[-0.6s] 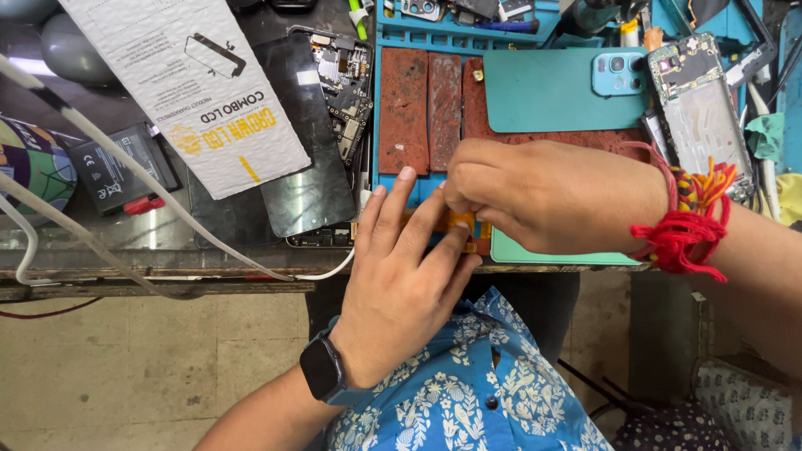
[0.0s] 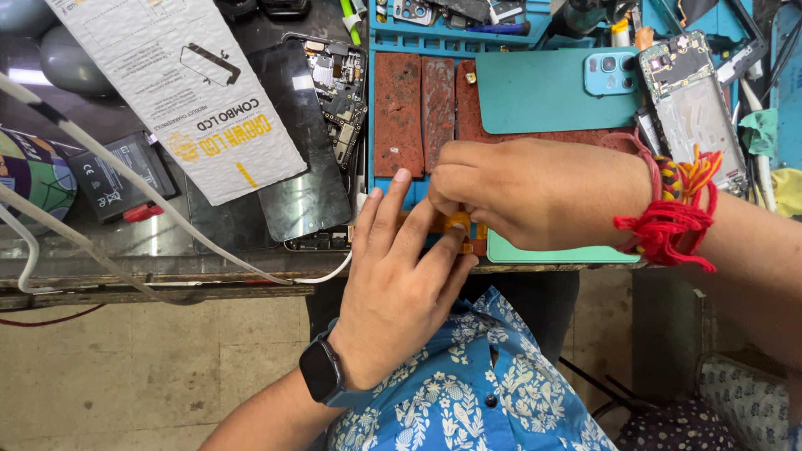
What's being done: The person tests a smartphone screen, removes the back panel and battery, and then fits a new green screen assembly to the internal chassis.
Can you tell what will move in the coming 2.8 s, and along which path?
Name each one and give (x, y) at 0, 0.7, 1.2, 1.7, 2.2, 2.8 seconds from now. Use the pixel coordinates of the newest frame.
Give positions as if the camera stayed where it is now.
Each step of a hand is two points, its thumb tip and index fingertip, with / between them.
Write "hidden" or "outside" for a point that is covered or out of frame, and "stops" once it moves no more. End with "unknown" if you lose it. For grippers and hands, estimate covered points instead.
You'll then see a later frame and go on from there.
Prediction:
left hand: (469, 260)/(457, 230) (470, 257)/(456, 224) (468, 257)/(455, 224) (477, 266)/(465, 228) (480, 267)/(471, 227) (494, 276)/(473, 227)
right hand: (479, 219)/(455, 203) (476, 220)/(473, 205) (489, 247)/(478, 238) (488, 221)/(486, 194) (483, 222)/(483, 185) (483, 214)/(495, 171)

